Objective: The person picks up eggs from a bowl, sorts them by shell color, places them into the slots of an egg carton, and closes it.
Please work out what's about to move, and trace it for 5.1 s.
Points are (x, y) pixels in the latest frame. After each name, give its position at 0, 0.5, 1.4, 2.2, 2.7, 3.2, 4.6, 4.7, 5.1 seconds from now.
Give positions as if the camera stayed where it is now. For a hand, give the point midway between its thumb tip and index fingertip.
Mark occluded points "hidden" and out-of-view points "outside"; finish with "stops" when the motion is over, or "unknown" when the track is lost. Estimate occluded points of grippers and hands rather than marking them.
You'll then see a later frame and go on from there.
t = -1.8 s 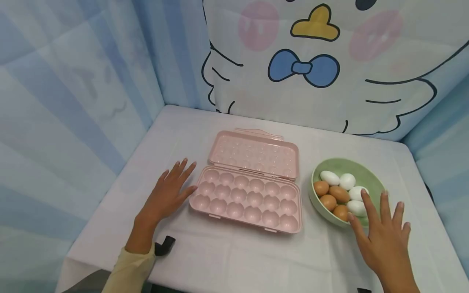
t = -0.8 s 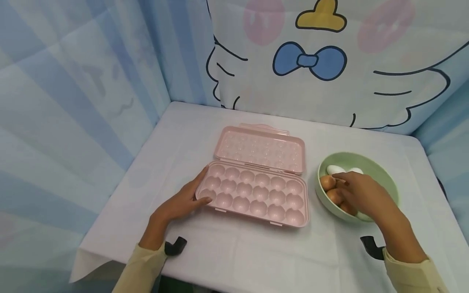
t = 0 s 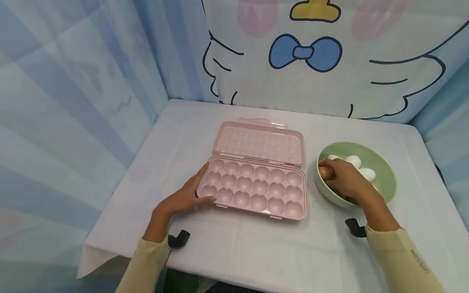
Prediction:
brown egg: (325, 172) (326, 167) (301, 174) (294, 178) stops
right hand: (321, 173) (323, 166) (299, 173) (294, 176) (294, 176) (294, 175) (364, 176) (364, 176) (352, 180)

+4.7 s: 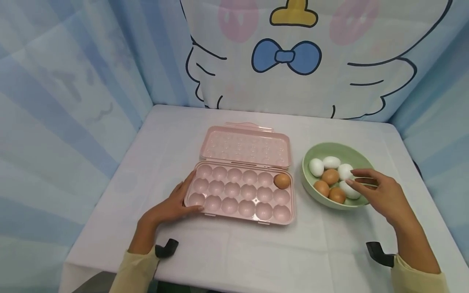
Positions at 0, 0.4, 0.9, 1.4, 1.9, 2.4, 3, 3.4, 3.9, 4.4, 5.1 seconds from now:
brown egg: (322, 189) (322, 189) (317, 184) (313, 178) (312, 169) (309, 163) (285, 169) (274, 171) (267, 177) stops
right hand: (348, 175) (337, 179) (318, 183) (310, 176) (310, 166) (307, 161) (283, 167) (272, 170) (266, 176) stops

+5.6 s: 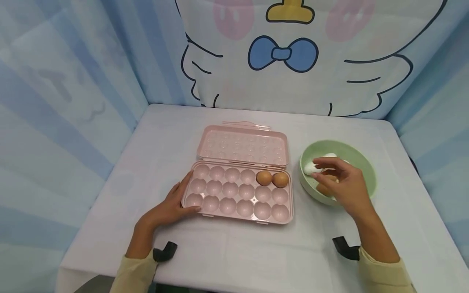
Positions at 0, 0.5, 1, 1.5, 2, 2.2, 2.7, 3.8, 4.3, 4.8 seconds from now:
brown egg: (325, 189) (325, 189) (323, 188) (313, 179) (312, 175) (312, 174) (312, 171) (279, 161) (254, 169) (251, 171)
right hand: (313, 169) (344, 182) (325, 183) (311, 179) (308, 175) (309, 174) (309, 168) (279, 159) (253, 168) (249, 171)

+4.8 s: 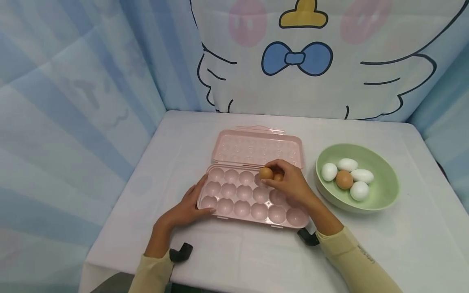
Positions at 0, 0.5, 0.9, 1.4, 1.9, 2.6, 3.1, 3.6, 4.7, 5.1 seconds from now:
brown egg: (344, 180) (344, 180) (344, 180) (344, 180) (344, 180) (340, 181) (329, 183) (330, 178) (289, 162) (260, 167)
right hand: (264, 174) (266, 173) (269, 169) (325, 157) (357, 167) (340, 173) (324, 181) (325, 176) (287, 162) (258, 168)

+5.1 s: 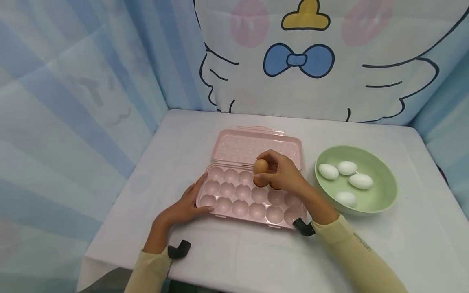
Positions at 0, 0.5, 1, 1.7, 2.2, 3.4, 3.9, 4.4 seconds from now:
brown egg: (261, 167) (249, 173) (245, 177) stops
white egg: (328, 172) (328, 172) (328, 172) (328, 172) (328, 172) (324, 177) (325, 173) (319, 172)
right hand: (258, 168) (250, 172) (251, 170) (305, 157) (348, 171) (322, 176) (322, 172) (317, 171)

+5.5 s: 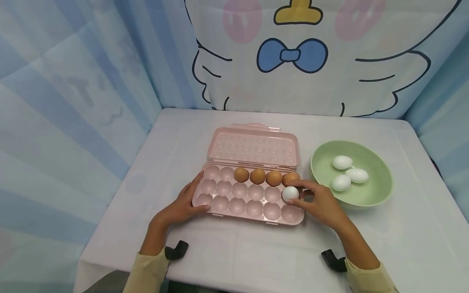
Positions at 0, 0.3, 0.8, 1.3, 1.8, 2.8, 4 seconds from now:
white egg: (341, 183) (341, 183) (341, 183) (341, 183) (341, 183) (317, 171) (323, 167)
right hand: (290, 194) (289, 191) (296, 187) (336, 172) (354, 174) (319, 172) (320, 168)

